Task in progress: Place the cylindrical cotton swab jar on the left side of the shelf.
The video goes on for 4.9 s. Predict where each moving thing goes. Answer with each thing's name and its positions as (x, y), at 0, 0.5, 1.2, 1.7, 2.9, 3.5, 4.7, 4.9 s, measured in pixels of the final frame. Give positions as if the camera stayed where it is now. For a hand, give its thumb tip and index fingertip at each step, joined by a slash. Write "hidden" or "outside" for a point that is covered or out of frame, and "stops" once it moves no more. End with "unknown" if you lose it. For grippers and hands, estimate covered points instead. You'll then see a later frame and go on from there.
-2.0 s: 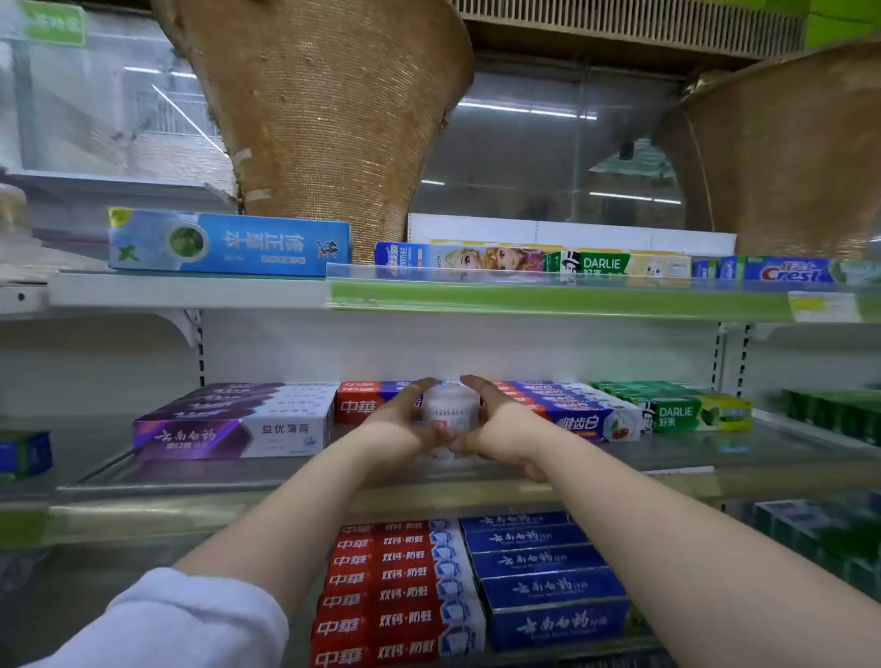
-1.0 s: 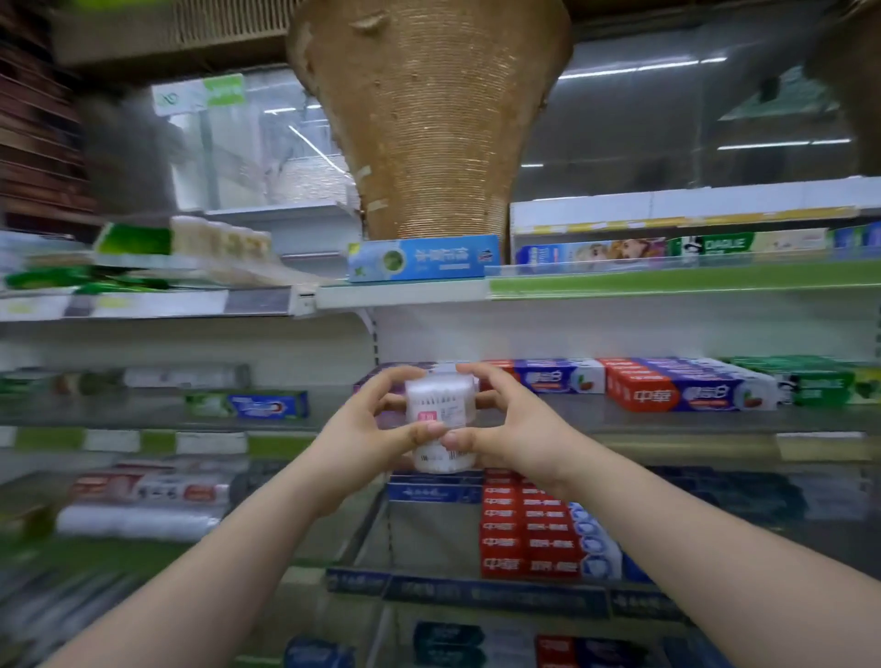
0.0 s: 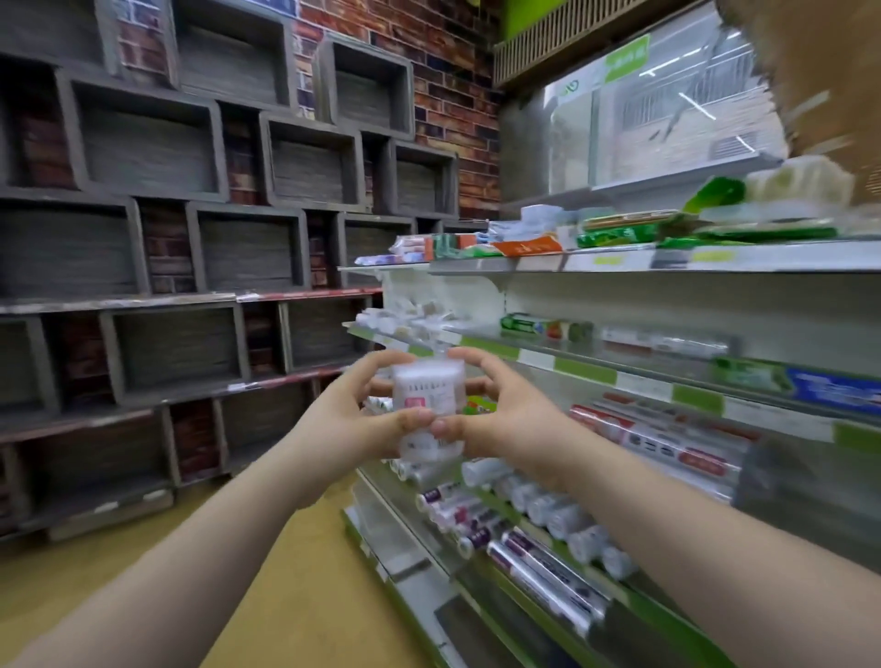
cylindrical cotton swab jar with cartoon label: (429, 409) (262, 355) (255, 312) (254, 308) (325, 302) (343, 301) (351, 296) (353, 297)
left hand: (434, 412)/(425, 361) (261, 357)/(259, 324) (256, 310)/(253, 291) (253, 309)/(254, 293) (323, 303)/(326, 292) (337, 304)/(345, 288) (350, 306)/(349, 284) (352, 306)/(350, 284)
right hand: (427, 429)/(439, 348) (263, 366)/(276, 314) (256, 319)/(264, 290) (254, 314)/(264, 292) (324, 306)/(333, 291) (341, 305)/(352, 292) (347, 294)/(365, 288) (351, 296)/(363, 289)

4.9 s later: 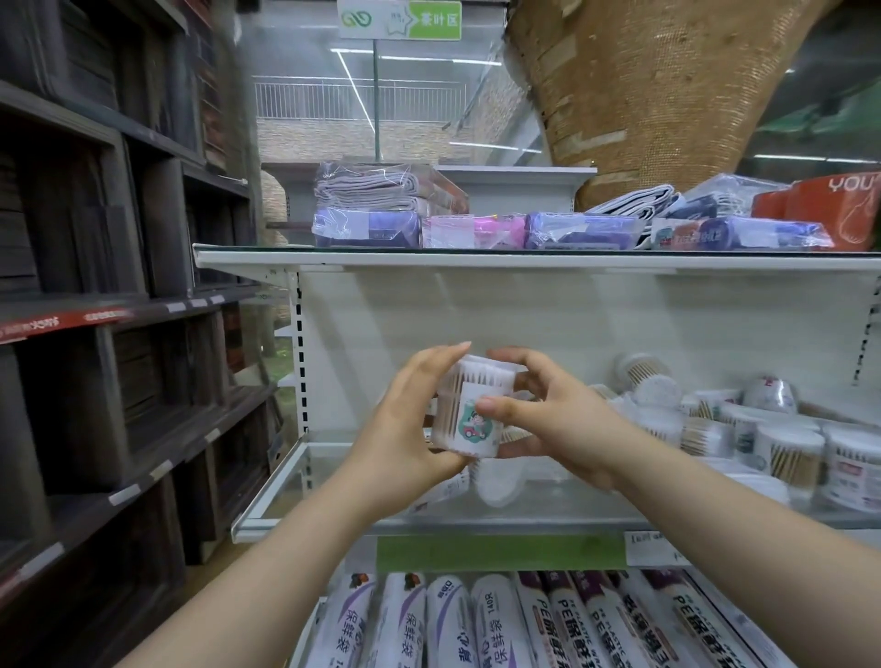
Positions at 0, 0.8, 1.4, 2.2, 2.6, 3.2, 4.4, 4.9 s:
cylindrical cotton swab jar with cartoon label: (472, 406) (394, 413) (308, 401) (309, 423) (319, 417) (323, 414) stops
cylindrical cotton swab jar with cartoon label: (498, 479) (498, 479) (498, 479) (498, 479) (498, 479) (498, 479) (498, 479) (516, 453)
left hand: (477, 450)/(478, 342) (406, 437)/(382, 364) (314, 398)/(311, 361) (312, 424)/(312, 389) (320, 421)/(313, 394) (323, 414)/(319, 393) (430, 440)/(426, 408) (451, 477)/(444, 420)
right hand: (476, 405)/(482, 356) (430, 384)/(413, 366) (327, 392)/(333, 365) (326, 413)/(332, 393) (335, 411)/(339, 391) (345, 402)/(345, 385) (506, 451)/(504, 425) (489, 467)/(508, 419)

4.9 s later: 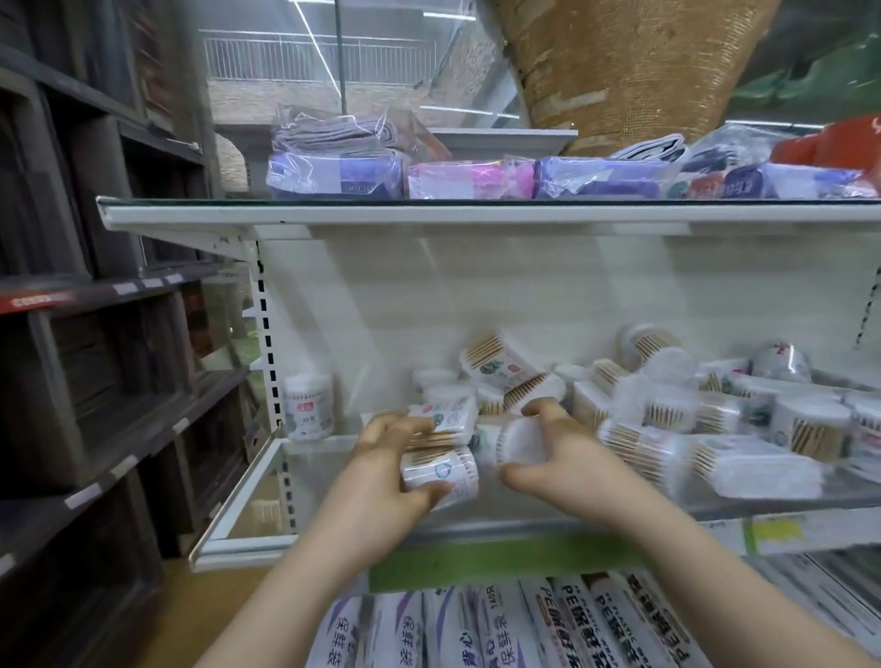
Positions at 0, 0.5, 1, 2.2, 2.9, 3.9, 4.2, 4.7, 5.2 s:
cylindrical cotton swab jar with cartoon label: (524, 445) (548, 392) (407, 440) (343, 405) (344, 397) stops
wide cotton swab jar with blue logo: (440, 475) (459, 475) (471, 485) (471, 485) (471, 485) (509, 482) (550, 467) (558, 467) (544, 464)
cotton swab jar with white and pink label: (389, 438) (389, 438) (389, 438) (389, 438) (389, 438) (389, 438) (399, 431) (386, 413) (408, 423)
left hand: (453, 478)/(441, 411) (473, 476)/(416, 399) (409, 465)/(398, 410) (289, 413)/(300, 370) (304, 419)/(317, 346) (420, 475)/(468, 418) (381, 440)/(388, 386) (379, 428)/(374, 399) (382, 434)/(407, 429)
right hand: (496, 464)/(513, 406) (550, 341)/(544, 362) (411, 411)/(396, 371) (352, 400)/(351, 378) (424, 363)/(402, 352) (501, 518)/(500, 428) (546, 506)/(547, 435) (546, 488)/(556, 415) (507, 466)/(529, 396)

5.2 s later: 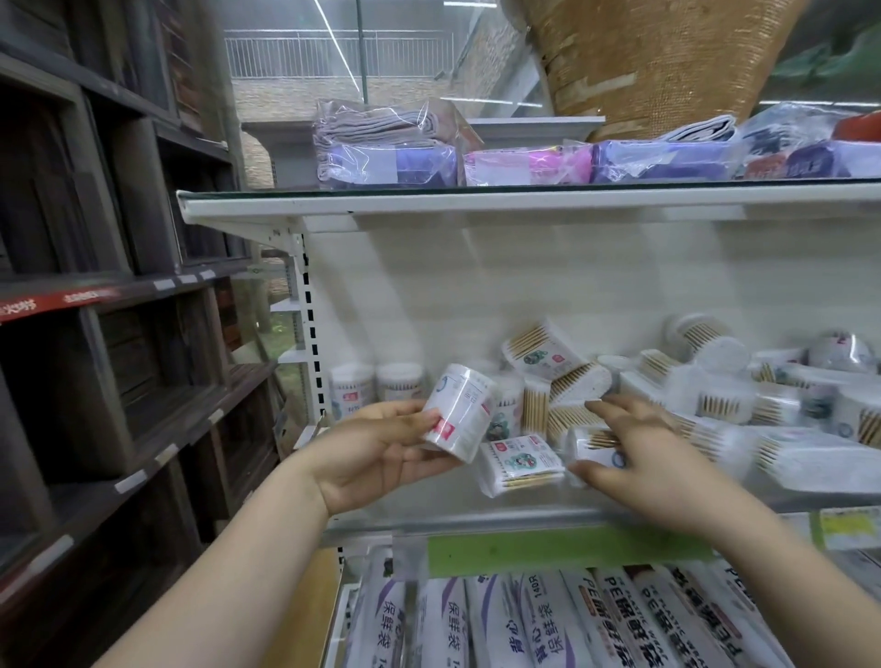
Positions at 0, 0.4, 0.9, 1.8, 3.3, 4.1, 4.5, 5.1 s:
cotton swab jar with white and pink label: (460, 412) (471, 448) (479, 435) (476, 402) (458, 444) (443, 446) (453, 467) (452, 468)
cylindrical cotton swab jar with cartoon label: (504, 406) (504, 406) hidden hidden hidden (499, 411) (493, 398) (382, 381)
left hand: (440, 421)/(459, 417) (464, 458)/(453, 418) (450, 456)/(431, 388) (468, 482)/(449, 373) (473, 515)/(435, 406) (461, 461)/(440, 392) (474, 488)/(442, 398) (407, 398)/(374, 330)
right hand: (562, 455)/(580, 385) (493, 456)/(487, 356) (480, 438)/(488, 381) (481, 430)/(502, 353) (479, 434)/(483, 400) (471, 386)/(489, 349) (471, 390)/(488, 341) (351, 339)/(379, 351)

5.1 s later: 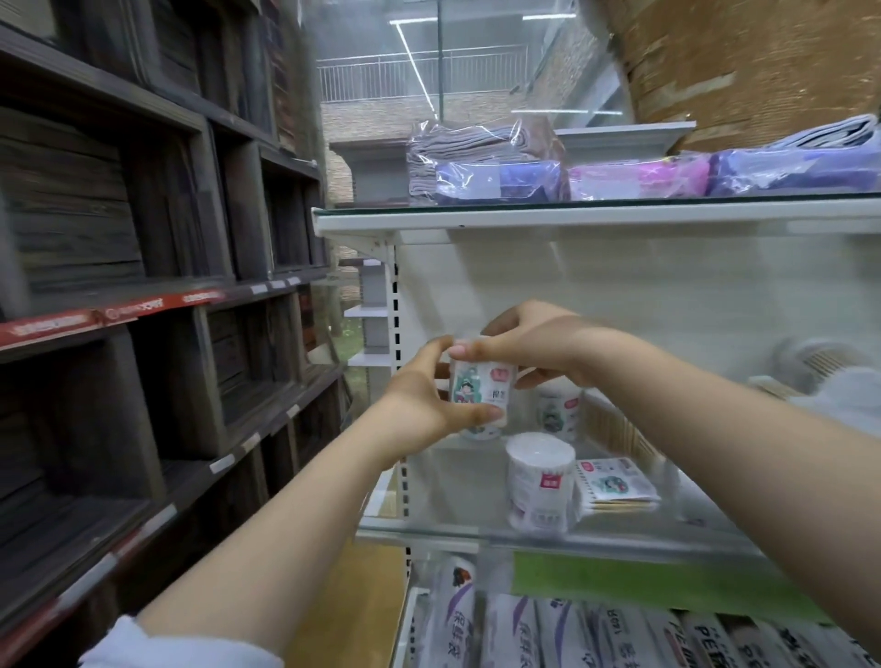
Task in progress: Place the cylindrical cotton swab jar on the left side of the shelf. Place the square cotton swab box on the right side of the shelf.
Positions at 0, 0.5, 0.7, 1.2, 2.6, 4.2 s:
cylindrical cotton swab jar with cartoon label: (480, 390) (436, 401) (422, 425) (425, 423) (436, 419) (436, 419)
cylindrical cotton swab jar with cartoon label: (559, 409) (559, 409) (559, 409) (556, 401) (531, 366) (485, 426)
left hand: (500, 408)/(467, 339) (444, 424)/(434, 374) (429, 447)/(425, 402) (429, 444)/(420, 402) (409, 391)/(384, 351) (421, 440)/(421, 379)
right hand: (449, 347)/(472, 360) (447, 351)/(459, 354) (515, 366)/(510, 350) (561, 401)/(544, 360) (520, 348)/(550, 324) (464, 416)/(502, 399)

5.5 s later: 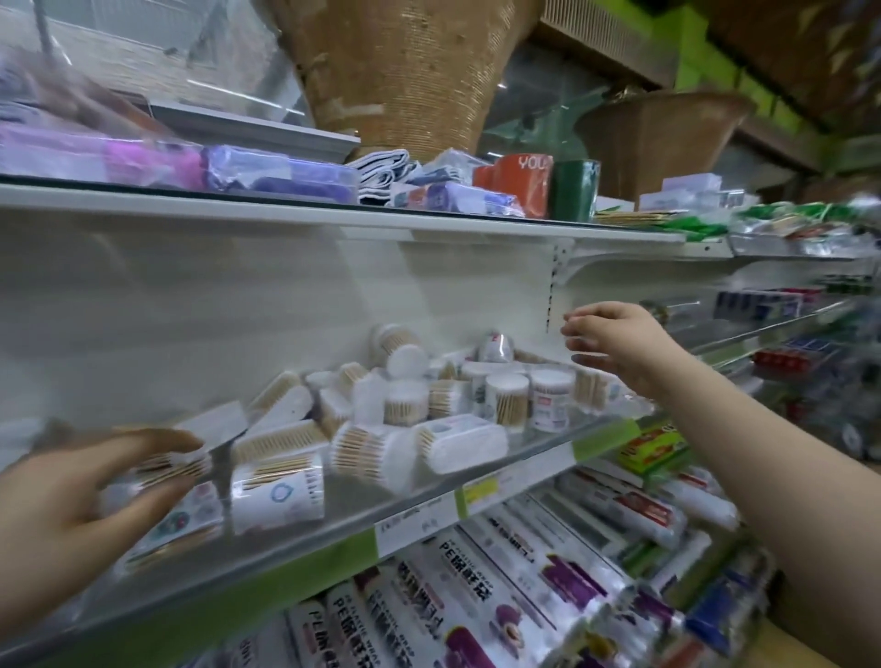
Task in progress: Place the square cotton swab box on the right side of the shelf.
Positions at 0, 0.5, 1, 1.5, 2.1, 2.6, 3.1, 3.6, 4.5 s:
cylindrical cotton swab jar with cartoon label: (551, 399) (548, 397) (558, 351) (240, 374) outside (26, 391) (55, 421) (50, 454) (49, 453)
right hand: (572, 322)/(564, 323) (534, 408)/(554, 366) (540, 348)/(565, 322) (246, 376)/(244, 317) outside (20, 398)/(73, 329) (66, 433)/(99, 380) (66, 455)/(104, 393) (143, 450)/(183, 397)

